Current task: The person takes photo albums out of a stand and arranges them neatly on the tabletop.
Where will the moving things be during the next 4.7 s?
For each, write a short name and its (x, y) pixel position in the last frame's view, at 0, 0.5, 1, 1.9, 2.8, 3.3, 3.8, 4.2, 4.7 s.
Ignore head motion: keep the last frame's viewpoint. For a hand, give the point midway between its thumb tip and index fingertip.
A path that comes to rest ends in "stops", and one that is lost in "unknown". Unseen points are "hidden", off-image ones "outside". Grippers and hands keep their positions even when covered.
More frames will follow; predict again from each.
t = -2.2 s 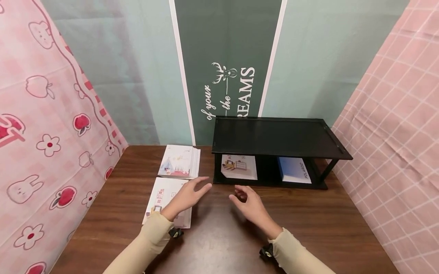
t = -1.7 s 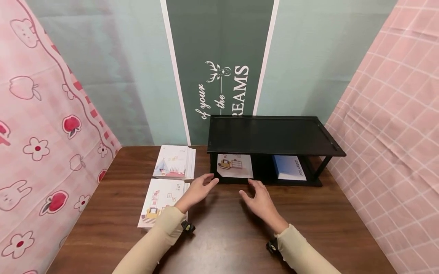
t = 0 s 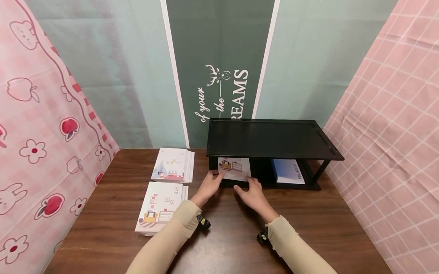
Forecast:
white album with room illustration: (235, 169) (234, 168) (234, 170) (234, 171) (233, 173) (235, 175) (235, 176) stops
left hand: (225, 173) (223, 173) (222, 175) (222, 177) (223, 180) (224, 184) (224, 188) (223, 189) (223, 192)
right hand: (247, 183) (248, 183) (248, 185) (255, 182) (255, 185) (256, 188) (257, 191) (257, 193) (258, 197)

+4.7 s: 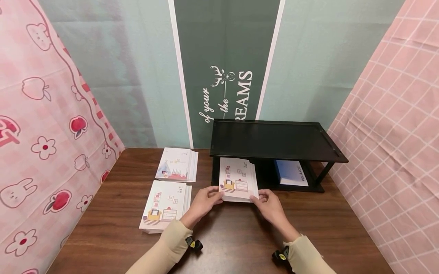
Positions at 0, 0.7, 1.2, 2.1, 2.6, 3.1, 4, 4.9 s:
white album with room illustration: (238, 179) (236, 184) (233, 190) (227, 200) (223, 205) (220, 207) stops
left hand: (226, 192) (224, 200) (221, 208) (215, 222) (209, 228) (206, 231) (205, 230) (200, 215)
right hand: (261, 198) (259, 204) (257, 211) (252, 223) (247, 228) (244, 230) (242, 230) (246, 228)

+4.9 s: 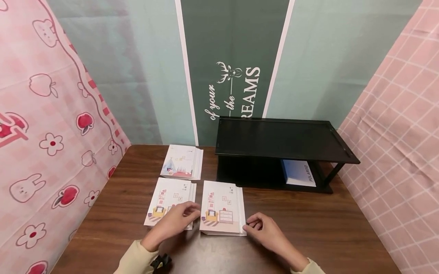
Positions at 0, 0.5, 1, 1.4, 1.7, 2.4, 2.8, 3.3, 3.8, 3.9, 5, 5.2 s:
left hand: (204, 214) (216, 200) (231, 195) (241, 190) (248, 187) (261, 183) (271, 182) (279, 180) (287, 179) (289, 179) (296, 182) (295, 181)
right hand: (250, 228) (257, 222) (267, 212) (274, 206) (281, 203) (301, 197) (310, 195) (318, 190) (321, 185) (321, 185) (316, 184) (316, 184)

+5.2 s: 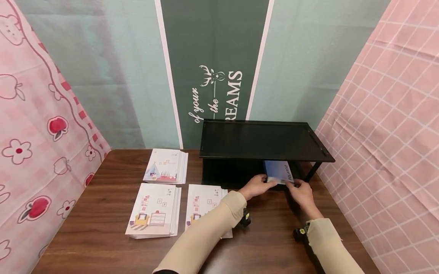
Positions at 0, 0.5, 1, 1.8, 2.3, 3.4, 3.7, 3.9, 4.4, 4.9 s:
blue Polaroid album: (279, 172) (276, 172) (275, 173) (273, 174) (271, 175) (266, 177) (264, 178) (264, 179) (261, 182) (259, 185)
left hand: (278, 181) (274, 178) (269, 176) (267, 177) (265, 178) (260, 184) (259, 187) (259, 189) (256, 193) (254, 198)
right hand: (297, 183) (295, 181) (294, 184) (292, 186) (290, 186) (286, 189) (285, 191) (285, 193) (283, 196) (282, 200)

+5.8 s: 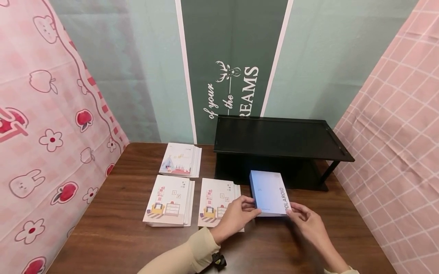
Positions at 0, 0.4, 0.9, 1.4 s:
blue Polaroid album: (270, 193) (268, 198) (267, 201) (269, 204)
left hand: (264, 210) (263, 216) (262, 219) (263, 221)
right hand: (294, 209) (293, 215) (292, 218) (293, 220)

